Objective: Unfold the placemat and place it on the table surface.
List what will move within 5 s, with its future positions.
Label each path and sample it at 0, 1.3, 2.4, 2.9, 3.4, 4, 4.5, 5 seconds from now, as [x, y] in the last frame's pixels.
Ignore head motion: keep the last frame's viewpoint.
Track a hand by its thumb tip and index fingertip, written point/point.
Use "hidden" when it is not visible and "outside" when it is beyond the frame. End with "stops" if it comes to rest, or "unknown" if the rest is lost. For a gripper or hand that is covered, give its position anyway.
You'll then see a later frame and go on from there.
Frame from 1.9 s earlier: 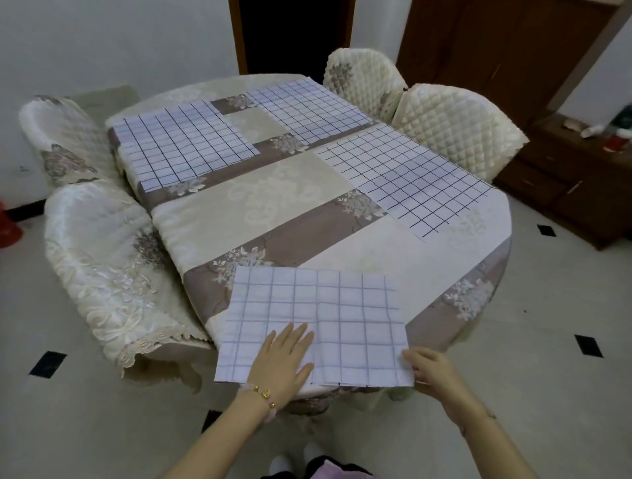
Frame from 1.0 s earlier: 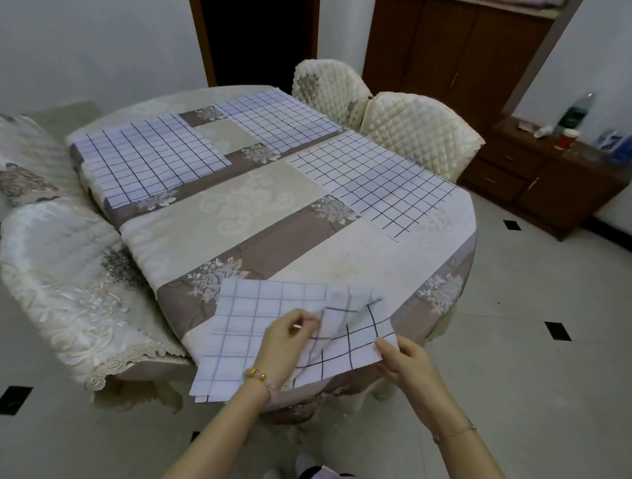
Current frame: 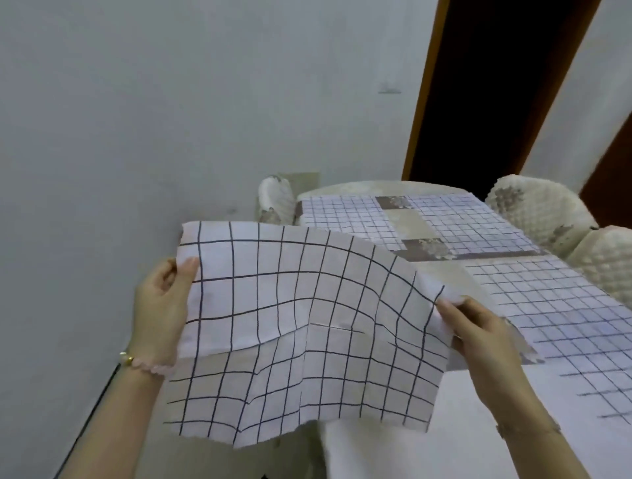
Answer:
white grid-patterned placemat: [308, 328] [184, 223] [362, 296] [383, 324] stops
left hand: [195, 254]/[201, 267] [152, 179]/[157, 186] [389, 234]/[380, 229] [401, 259]/[397, 262] [361, 295]/[371, 304] [384, 279]/[400, 280] [351, 290]/[356, 301] [349, 290]/[355, 302]
right hand: [433, 301]/[432, 314] [255, 211]/[247, 211] [455, 351]/[447, 364] [486, 396]/[473, 392] [381, 351]/[393, 357] [371, 354]/[395, 354] [393, 352]/[408, 353] [451, 378]/[470, 390]

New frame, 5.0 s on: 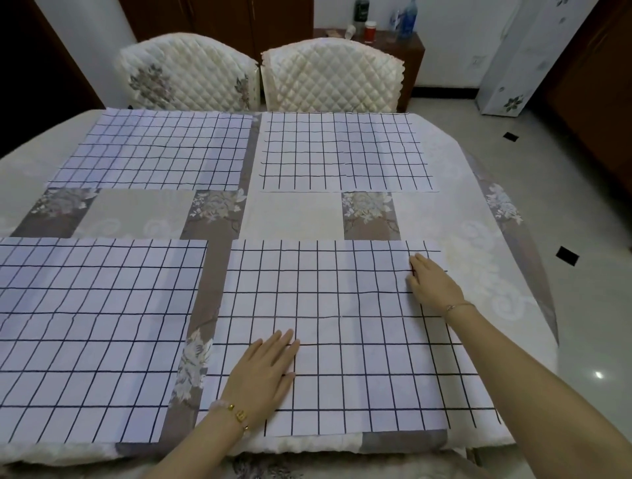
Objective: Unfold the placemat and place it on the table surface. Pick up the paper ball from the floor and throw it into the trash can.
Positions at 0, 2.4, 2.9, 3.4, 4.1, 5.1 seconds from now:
left hand: [290, 365]/[291, 355] outside outside outside outside outside

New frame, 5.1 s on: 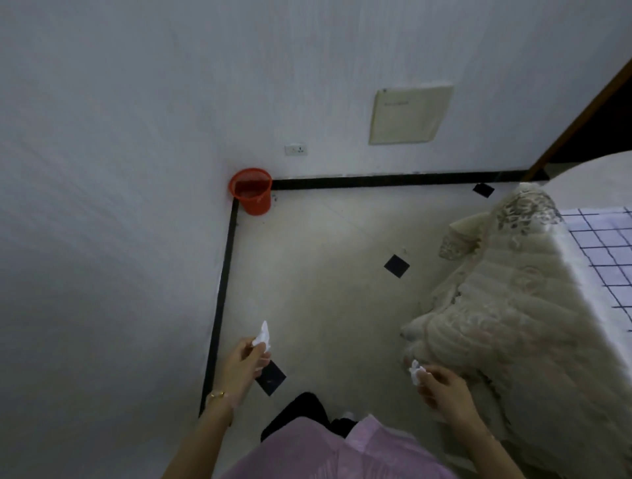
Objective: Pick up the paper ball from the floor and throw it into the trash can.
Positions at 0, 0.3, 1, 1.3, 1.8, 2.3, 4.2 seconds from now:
crumpled white paper ball: [263, 338] [261, 320] [248, 187] [250, 153] [237, 160] [233, 164] hidden
crumpled white paper ball: [416, 371] [391, 318] [341, 184] [327, 151] [264, 112] [250, 139] hidden
left hand: [265, 342]/[269, 348] [263, 322]/[268, 332] [249, 176]/[254, 188] [250, 143]/[255, 151] [238, 152]/[241, 152] [235, 154]/[235, 163] [343, 139]/[343, 139]
right hand: [418, 376]/[414, 382] [394, 320]/[390, 327] [345, 189]/[343, 189] [329, 152]/[329, 156] [266, 117]/[264, 116] [255, 143]/[252, 141] [386, 197]/[383, 191]

